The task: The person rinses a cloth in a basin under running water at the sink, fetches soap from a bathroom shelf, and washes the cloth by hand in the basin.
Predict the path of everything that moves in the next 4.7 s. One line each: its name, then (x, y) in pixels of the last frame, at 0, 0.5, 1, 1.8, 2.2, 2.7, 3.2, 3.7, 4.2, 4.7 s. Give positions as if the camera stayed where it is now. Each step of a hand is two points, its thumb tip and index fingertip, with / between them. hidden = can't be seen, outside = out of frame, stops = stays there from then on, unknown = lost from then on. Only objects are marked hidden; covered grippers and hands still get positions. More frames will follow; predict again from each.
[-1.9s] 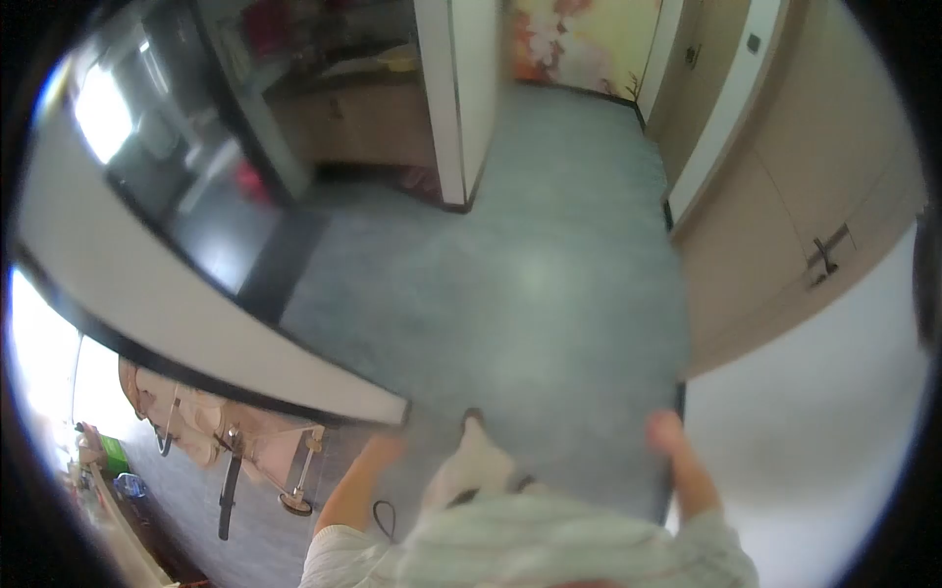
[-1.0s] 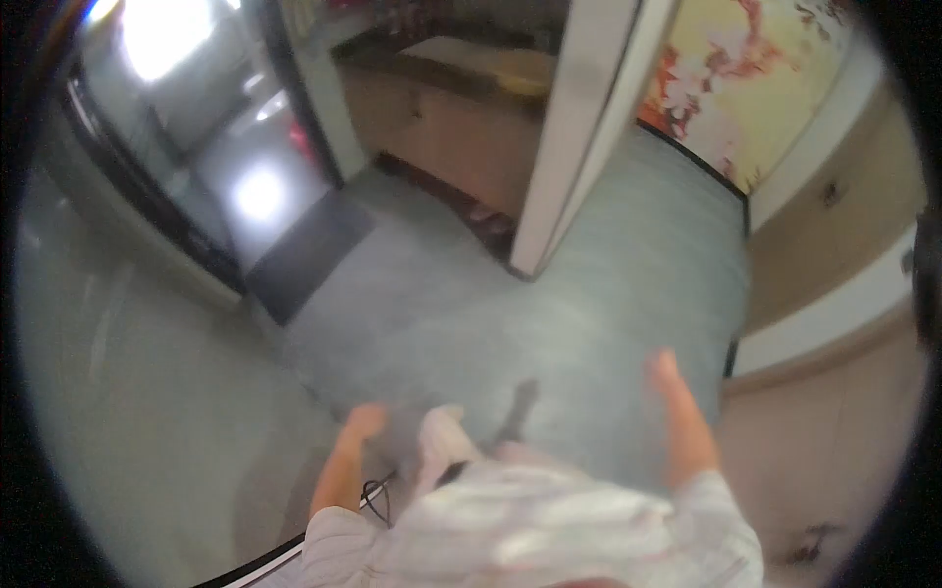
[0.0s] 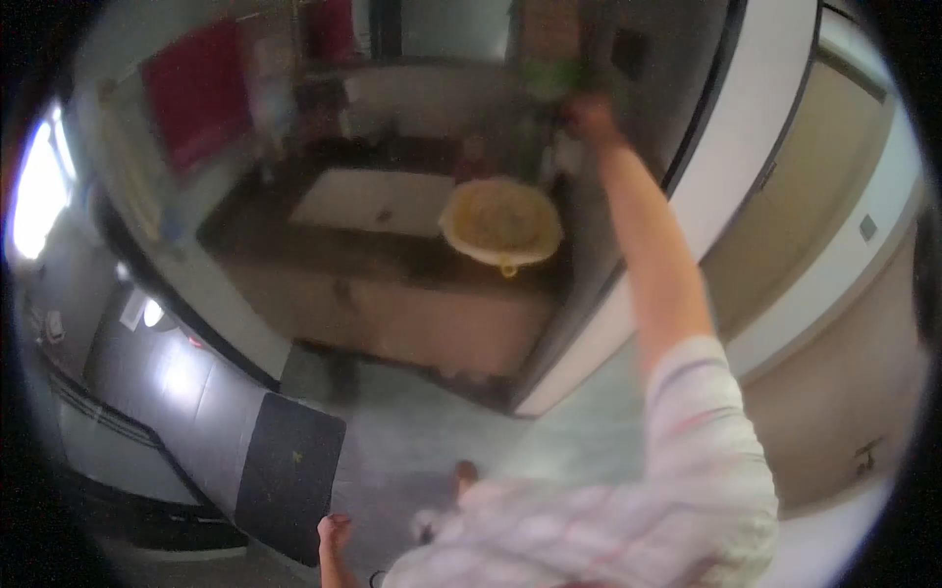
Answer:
yellow and white plastic basin: (500, 223) (500, 223) (500, 223) (417, 223) (393, 219) (391, 222) (387, 215) (377, 230) (384, 238) (383, 237)
cream patterned cloth: (502, 220) (502, 220) (502, 220) (502, 220) (502, 220) (502, 220) (406, 225) (392, 239) (395, 245) (397, 245)
chrome faucet lever: (389, 132) (389, 132) (389, 132) (389, 132) (391, 143) (398, 150) (411, 154) stops
left hand: (336, 515)/(342, 515) (321, 448)/(322, 451) (330, 323)/(332, 323) (358, 191)/(362, 183) (384, 154)/(394, 144) (386, 144)/(388, 143) (403, 241)/(408, 226) (391, 243)/(394, 231) (392, 240)/(400, 237) (390, 238)/(395, 240)
right hand: (564, 100)/(567, 96) (648, 98)/(673, 88) (565, 245)/(572, 257) (452, 241)/(454, 247) (419, 245)/(420, 250) (414, 245)/(415, 250) (408, 240)/(410, 244) (404, 245)/(406, 249) (415, 245)/(419, 250) (413, 243)/(417, 246)

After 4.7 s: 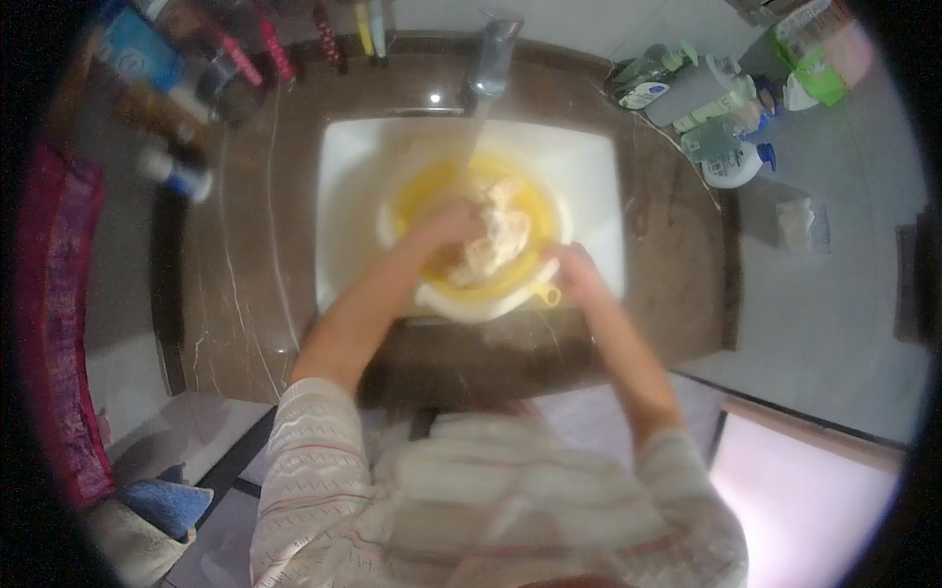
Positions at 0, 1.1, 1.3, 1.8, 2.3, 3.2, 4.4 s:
yellow and white plastic basin: (474, 232) (491, 231) (491, 225) (483, 226) (473, 222) (473, 222) hidden
left hand: (481, 223)/(479, 211) (453, 213)/(463, 196) (417, 202)/(417, 179) (401, 219)/(391, 193) (358, 337)/(343, 315) (336, 539)/(329, 535) (157, 558)/(154, 556)
right hand: (545, 253)/(541, 245) (555, 199)/(552, 183) (552, 189)/(545, 174) (536, 183)/(534, 169) (539, 76)/(537, 38) (476, 48)/(462, 13) (138, 453)/(139, 452)

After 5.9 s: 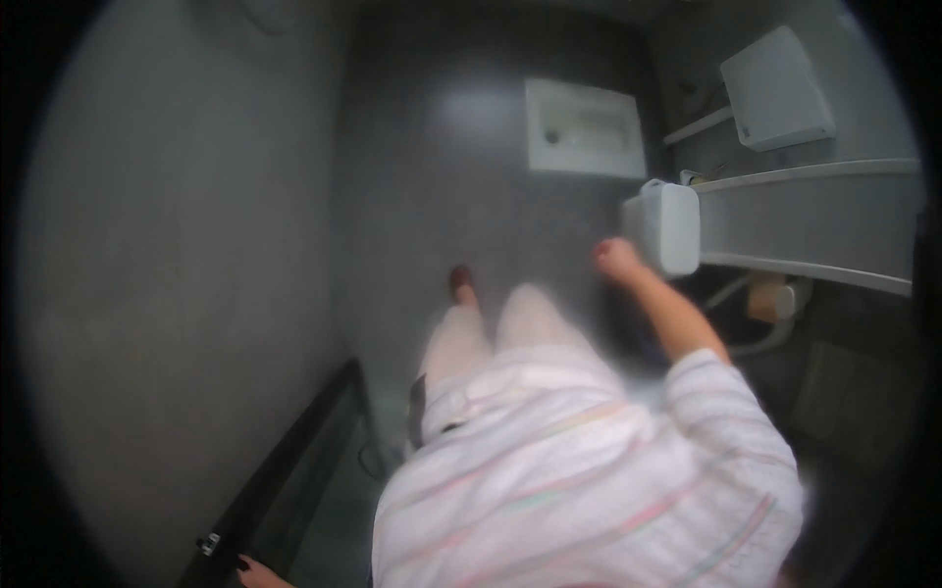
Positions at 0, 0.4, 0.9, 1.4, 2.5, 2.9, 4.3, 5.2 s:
left hand: (234, 547)/(230, 562) (279, 406)/(269, 410) (324, 91)/(313, 89) unknown
right hand: (602, 258)/(597, 256) (575, 180)/(571, 183) (634, 45)/(631, 47) (646, 60)/(644, 64) (602, 26)/(601, 29) (595, 23)/(593, 26) (557, 77)/(557, 82) (602, 348)/(605, 338)

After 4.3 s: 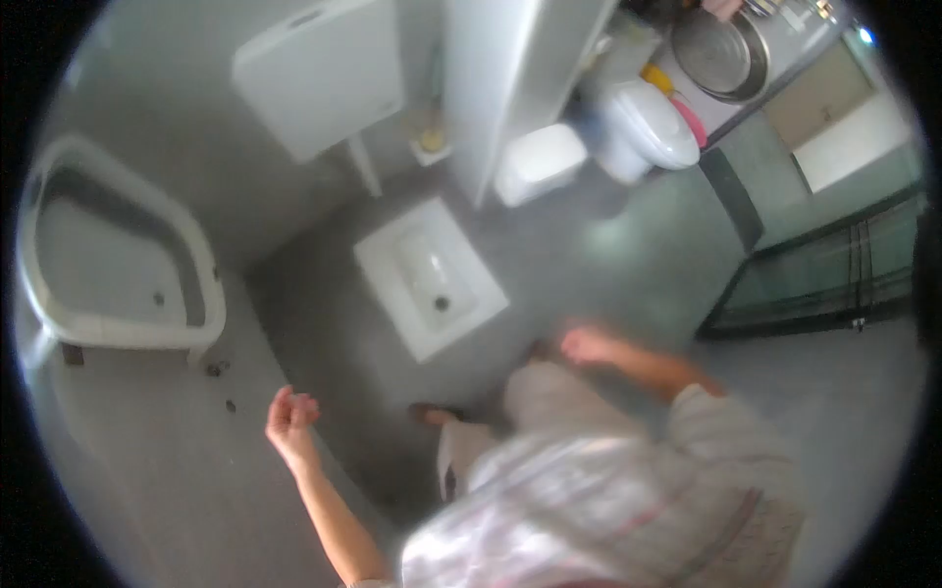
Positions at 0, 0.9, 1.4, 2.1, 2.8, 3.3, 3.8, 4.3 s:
left hand: (297, 401)/(290, 389) (717, 192)/(725, 192) (785, 218)/(789, 218) (793, 149)/(795, 150) (770, 97)/(769, 96) (731, 44)/(728, 42) (712, 51)/(708, 49) (716, 43)/(711, 42)
right hand: (570, 351)/(564, 349) (734, 231)/(726, 230) (785, 218)/(782, 214) (809, 189)/(806, 188) (792, 115)/(792, 118) (763, 73)/(763, 75) (737, 40)/(737, 42) (714, 46)/(712, 45)

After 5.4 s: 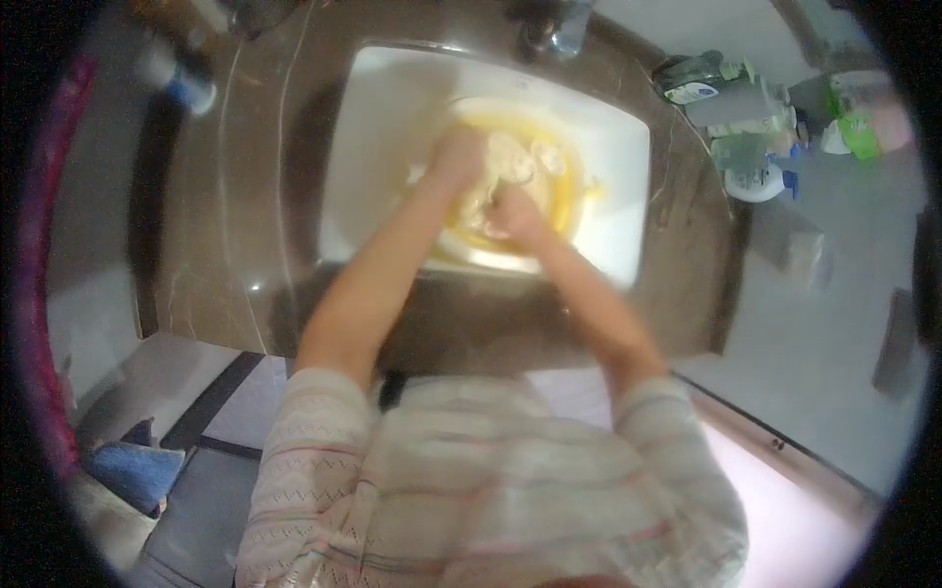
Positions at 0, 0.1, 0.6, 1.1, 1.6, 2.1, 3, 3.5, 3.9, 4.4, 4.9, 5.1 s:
cream patterned cloth: (503, 171) (496, 177) (515, 210) (558, 184) (533, 193) (514, 187) (510, 194) (508, 204) (508, 188) (499, 167) (518, 177) (516, 179)
left hand: (480, 145)/(478, 145) (475, 139)/(476, 134) (531, 185)/(555, 152) (542, 194)/(546, 187) (512, 163)/(516, 154) (529, 141)/(544, 132) (511, 154)/(529, 134) (530, 184)/(554, 140) (499, 152)/(502, 141) (474, 140)/(505, 134) (496, 138)/(525, 142) (498, 138)/(525, 143)
right hand: (488, 209)/(498, 205) (509, 200)/(511, 198) (536, 166)/(537, 180) (593, 159)/(577, 156) (602, 192)/(585, 172) (564, 223)/(556, 220) (556, 213)/(563, 209) (542, 177)/(543, 153) (560, 162)/(569, 164) (510, 185)/(511, 184) (564, 139)/(552, 132) (545, 140)/(537, 147)

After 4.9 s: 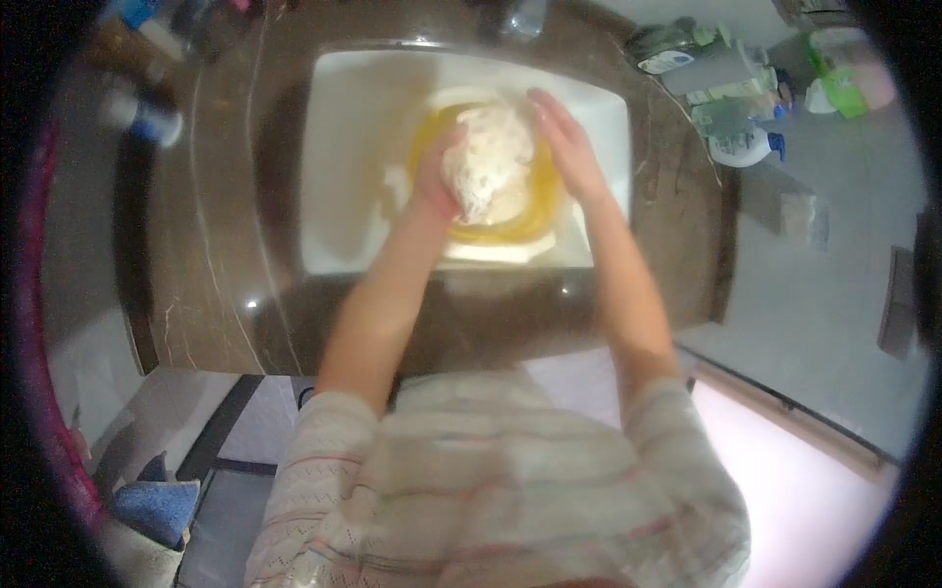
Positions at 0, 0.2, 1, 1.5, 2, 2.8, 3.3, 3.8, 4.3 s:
cream patterned cloth: (489, 162) (488, 165) (473, 172) (489, 161) (473, 172) (467, 154) (481, 151) (473, 171) (480, 166)
left hand: (462, 125)/(493, 125) (465, 125)/(494, 126) (457, 134)/(486, 129) (451, 131)/(480, 122) (454, 130)/(478, 122) (438, 127)/(468, 119) (445, 130)/(480, 126) (441, 123)/(487, 125) (452, 124)/(490, 129)
right hand: (532, 117)/(521, 112) (515, 121)/(509, 128) (473, 132)/(478, 133) (460, 146)/(468, 138) (480, 117)/(483, 117) (465, 161)/(474, 160) (467, 161)/(468, 161) (478, 147)/(479, 144) (483, 149)/(482, 154)

